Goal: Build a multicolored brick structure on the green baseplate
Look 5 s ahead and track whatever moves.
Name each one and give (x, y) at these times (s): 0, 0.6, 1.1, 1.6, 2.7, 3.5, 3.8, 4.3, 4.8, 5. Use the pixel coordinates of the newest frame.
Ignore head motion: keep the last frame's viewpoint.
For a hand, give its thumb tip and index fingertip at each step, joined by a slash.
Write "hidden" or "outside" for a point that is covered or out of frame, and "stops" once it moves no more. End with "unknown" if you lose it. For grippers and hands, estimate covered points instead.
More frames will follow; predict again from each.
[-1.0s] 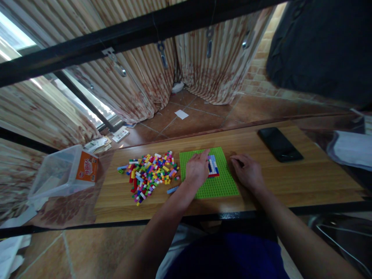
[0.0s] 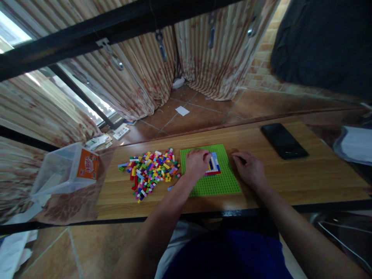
long light blue brick: (171, 188) (173, 188) (174, 188) (176, 182) (203, 162) hidden hidden hidden (202, 159) (202, 159)
left hand: (210, 154)/(210, 155) (192, 160)/(194, 155) (171, 193)/(173, 187) (172, 188)/(174, 187) (214, 170)/(212, 169) (207, 159)/(199, 151) (211, 161)/(199, 150) (212, 161)/(200, 152) (169, 177)/(165, 170) (137, 189)/(133, 182)

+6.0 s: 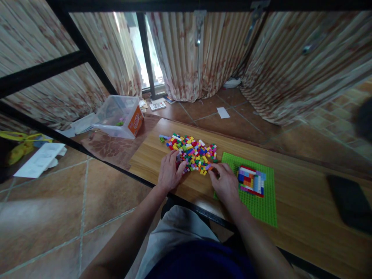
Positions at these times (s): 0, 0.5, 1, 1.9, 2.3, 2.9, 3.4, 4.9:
small purple brick: (210, 167) (211, 169) (212, 168) (215, 166) (214, 170) (214, 182) (256, 192) (264, 174)
small orange and purple brick cluster: (208, 167) (209, 170) (210, 169) (213, 168) (210, 173) (208, 180) (201, 181) (204, 183)
left hand: (185, 162)/(181, 152) (183, 161)/(181, 153) (183, 161)/(181, 154) (183, 161)/(181, 154) (187, 167)/(184, 157) (214, 186)/(211, 185) (204, 185)/(203, 183) (206, 187)/(206, 183)
right hand: (211, 171)/(209, 166) (214, 173)/(210, 169) (214, 169)/(210, 168) (216, 168)/(213, 166) (215, 171)/(213, 169) (216, 183)/(211, 181) (259, 195)/(255, 191) (264, 178)/(261, 177)

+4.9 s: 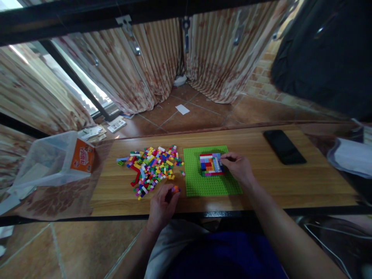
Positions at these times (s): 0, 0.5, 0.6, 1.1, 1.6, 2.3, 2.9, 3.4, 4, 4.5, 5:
left hand: (177, 193)/(176, 189) (176, 193)/(176, 187) (176, 192)/(176, 187) (174, 192)/(177, 188) (182, 195)/(181, 187) (174, 191)/(171, 176) (176, 191)/(177, 186) (173, 192)/(174, 183) (174, 192)/(174, 182) (172, 191)/(174, 186) (174, 192)/(175, 186)
right hand: (221, 159)/(219, 159) (222, 159)/(222, 158) (227, 158)/(227, 158) (195, 188)/(192, 187) (187, 191)/(184, 193) (181, 187)/(180, 190) (180, 188)/(179, 191) (182, 179)/(181, 178) (177, 184)/(176, 186) (176, 187)/(173, 189) (186, 184)/(182, 185)

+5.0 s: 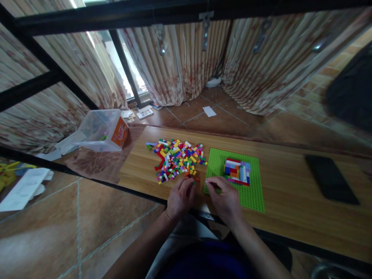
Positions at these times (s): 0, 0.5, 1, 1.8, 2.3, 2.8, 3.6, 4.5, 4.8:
small blue brick: (206, 181) (251, 176) (248, 170) (247, 170) (248, 170) (251, 172) stops
right hand: (209, 183)/(204, 182) (252, 179)/(250, 177) (249, 172)/(246, 171) (247, 168)/(248, 167) (245, 169)/(247, 167) (214, 189)/(210, 186) (198, 188)/(193, 187) (247, 181)/(244, 179) (246, 180)/(244, 178)

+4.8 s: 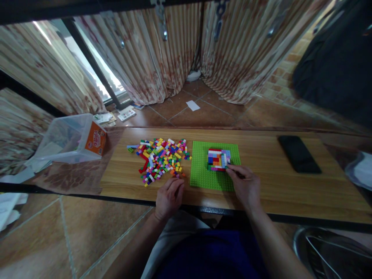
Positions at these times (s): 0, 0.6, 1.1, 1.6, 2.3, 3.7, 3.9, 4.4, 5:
small yellow brick: hidden hidden hidden hidden hidden hidden (182, 169) (232, 175) (235, 162)
right hand: (228, 169)/(226, 167) (228, 168)/(227, 169) (231, 164)/(230, 165) (226, 163)/(228, 167) (221, 166)/(228, 164) (180, 171)/(182, 171) (181, 170)/(182, 170) (232, 178)/(231, 174) (238, 164)/(234, 160)

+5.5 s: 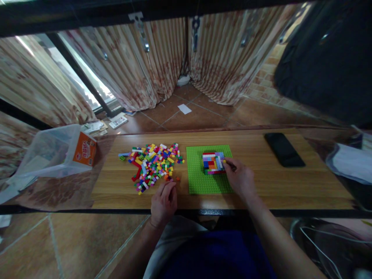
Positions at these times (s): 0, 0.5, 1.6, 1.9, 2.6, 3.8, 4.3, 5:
small orange brick: hidden hidden hidden hidden hidden (185, 182) (226, 165) (222, 161)
right hand: (225, 163)/(223, 160) (226, 161)/(224, 160) (221, 161)/(225, 161) (221, 162)/(225, 162) (225, 158)/(229, 162) (186, 181)/(184, 183) (227, 166)/(225, 165) (223, 163)/(220, 163)

